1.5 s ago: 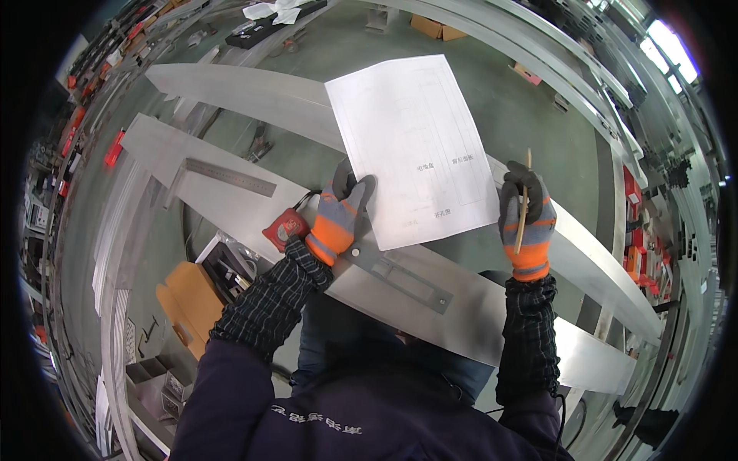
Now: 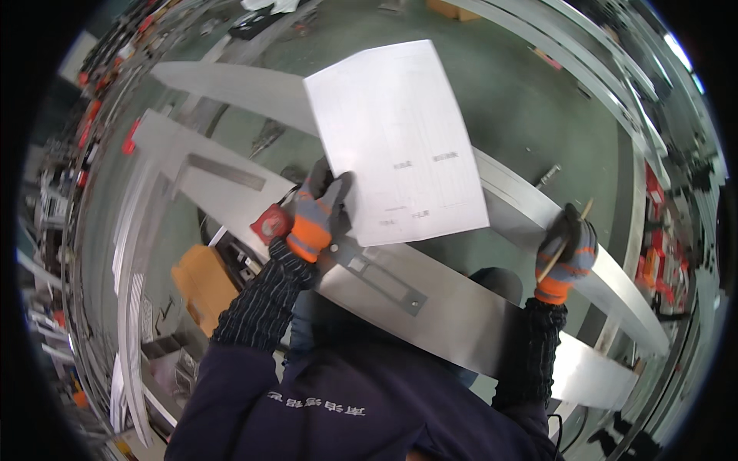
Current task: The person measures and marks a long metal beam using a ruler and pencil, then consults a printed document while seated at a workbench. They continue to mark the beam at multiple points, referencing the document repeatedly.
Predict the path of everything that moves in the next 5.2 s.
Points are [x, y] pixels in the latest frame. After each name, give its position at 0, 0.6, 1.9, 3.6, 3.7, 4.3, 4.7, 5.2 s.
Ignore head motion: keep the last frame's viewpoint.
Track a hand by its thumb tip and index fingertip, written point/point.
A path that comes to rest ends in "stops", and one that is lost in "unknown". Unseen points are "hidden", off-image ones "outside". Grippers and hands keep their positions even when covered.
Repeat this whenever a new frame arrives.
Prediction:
white printed paper sheet: [395, 145] [374, 141] [382, 141] [219, 182] [222, 182] [214, 182] stops
wooden pencil: [565, 242] [557, 235] [558, 236] hidden hidden [586, 272] [567, 303] [584, 312]
long aluminium beam: [496, 190] [496, 190] [496, 190] [496, 190] [496, 190] [454, 184] [464, 233] [468, 239]
left hand: [341, 183]/[338, 164] [345, 198]/[339, 166] [345, 200]/[345, 173] [202, 217]/[200, 215] [202, 218]/[200, 217] [343, 211]/[332, 141] [365, 203]/[403, 171] [365, 203]/[399, 169]
right hand: [561, 223]/[566, 206] [549, 223]/[563, 205] [558, 225]/[564, 205] [600, 230]/[603, 214] [599, 229]/[603, 213] [587, 256]/[591, 243] [561, 291]/[570, 274] [578, 301]/[590, 285]

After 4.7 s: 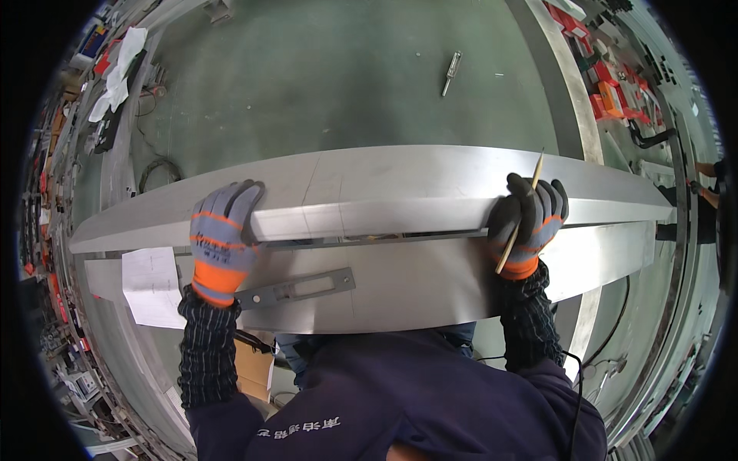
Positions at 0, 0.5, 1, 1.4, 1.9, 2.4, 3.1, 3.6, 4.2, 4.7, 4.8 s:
wooden pencil: [522, 212] [547, 218] [537, 215] [538, 213] [538, 196] [554, 149] hidden hidden hidden hidden hidden
long aluminium beam: [375, 189] [377, 200] [377, 189] [376, 185] [371, 172] [255, 158] stops
left hand: [253, 233]/[258, 186] [251, 234]/[253, 188] [253, 226]/[258, 184] [253, 225]/[258, 182] [261, 211]/[258, 162] [157, 316]/[123, 309] [249, 352]/[249, 352] [289, 337]/[291, 341] [207, 334]/[192, 331] [307, 325]/[304, 318] [304, 319]/[305, 312]
right hand: [509, 200]/[510, 177] [534, 207]/[541, 181] [525, 199]/[534, 177] [528, 198]/[537, 176] [531, 175]/[537, 153] [543, 123]/[542, 98] [550, 83]/[542, 65] [563, 84]/[554, 70] [562, 101]/[559, 79] [545, 80]/[541, 63] [551, 79]/[546, 62]

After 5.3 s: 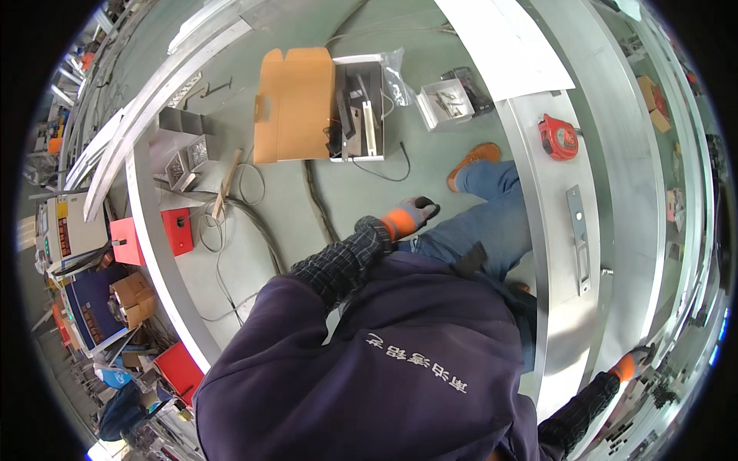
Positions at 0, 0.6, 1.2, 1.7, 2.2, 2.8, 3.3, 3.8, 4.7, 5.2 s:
white printed paper sheet: [510, 40] [510, 40] [510, 40] [510, 40] [510, 40] [510, 40] [510, 40] outside [467, 24] [514, 37]
wooden pencil: hidden hidden hidden hidden [555, 365] [562, 368] [605, 316] [566, 101] [631, 73] [658, 272]
steel L-shaped square ruler: hidden hidden hidden hidden hidden hidden hidden [525, 56] outside [668, 96]
left hand: [435, 207]/[433, 208] [430, 169]/[434, 163] [490, 260]/[503, 250] [495, 251]/[504, 242] [499, 246]/[509, 242] [493, 274]/[510, 263] [460, 66]/[443, 58] [393, 23]/[393, 10] [428, 40]/[435, 36] [527, 15]/outside
right hand: [647, 352]/[654, 343] [638, 360]/[645, 353] [646, 351]/[650, 345] [649, 341]/[655, 338] [556, 362]/[574, 358] [570, 361]/[579, 355] [611, 301]/[621, 291] [551, 94]/[571, 90] [621, 50]/[622, 50] [660, 231]/[653, 224]

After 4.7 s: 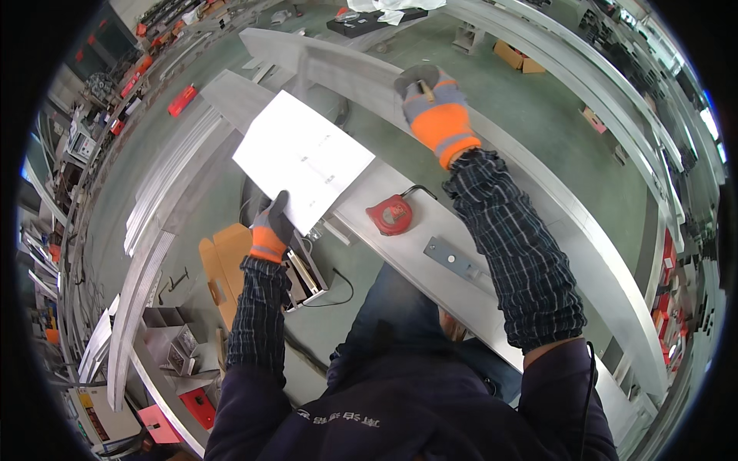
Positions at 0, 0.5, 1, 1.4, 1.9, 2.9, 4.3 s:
white printed paper sheet: [303, 158] [323, 154] stops
wooden pencil: [424, 90] [554, 246] [569, 312] [636, 284] [618, 295] [615, 310] [636, 328]
steel L-shaped square ruler: [344, 60] [430, 96] [460, 169] [395, 148] [481, 210] [594, 284] [609, 311]
long aluminium beam: [507, 156] [507, 156] [507, 156] [507, 156] [514, 208] [526, 279] [555, 303]
left hand: [282, 196]/[287, 186] [288, 165]/[254, 137] [352, 119]/[342, 77] [310, 73]/[308, 35] [469, 126]/[485, 101] [576, 255]/[600, 239] [596, 304]/[618, 278]
right hand: [399, 82]/[405, 78] [521, 217]/[515, 214] [542, 311]/[548, 300] [638, 265]/[642, 249] [615, 286]/[621, 274] [608, 302]/[613, 296] [633, 328]/[637, 313]

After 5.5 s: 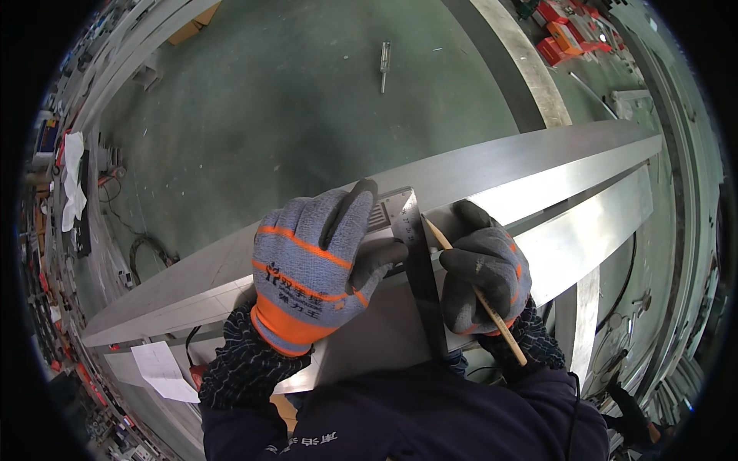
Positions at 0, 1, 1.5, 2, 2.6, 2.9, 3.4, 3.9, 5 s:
white printed paper sheet: [163, 371] [163, 371] [163, 371] [163, 371] [163, 371] [163, 371] [174, 352] [130, 350] [230, 126]
wooden pencil: [475, 290] [486, 279] [553, 233] [465, 142] hidden hidden hidden hidden [409, 118]
steel L-shaped square ruler: [416, 248] [413, 240] [412, 234] [348, 258] [335, 336] stops
long aluminium beam: [386, 225] [385, 212] [423, 185] [351, 181] [175, 280] stops
left hand: [366, 266]/[366, 191] [359, 246]/[359, 173] [359, 222]/[354, 153] [267, 270]/[239, 226] [289, 358]/[249, 347] [189, 390]/[175, 403] [187, 378]/[182, 379] [157, 394]/[143, 392] [202, 213]/[176, 196]
right hand: [436, 275]/[449, 263] [418, 253]/[446, 252] [519, 186]/[510, 170] [443, 114]/[430, 97] [463, 88]/[444, 70] [470, 83]/[452, 62] [480, 78]/[464, 60] [474, 89]/[456, 70] [338, 132]/[348, 92]

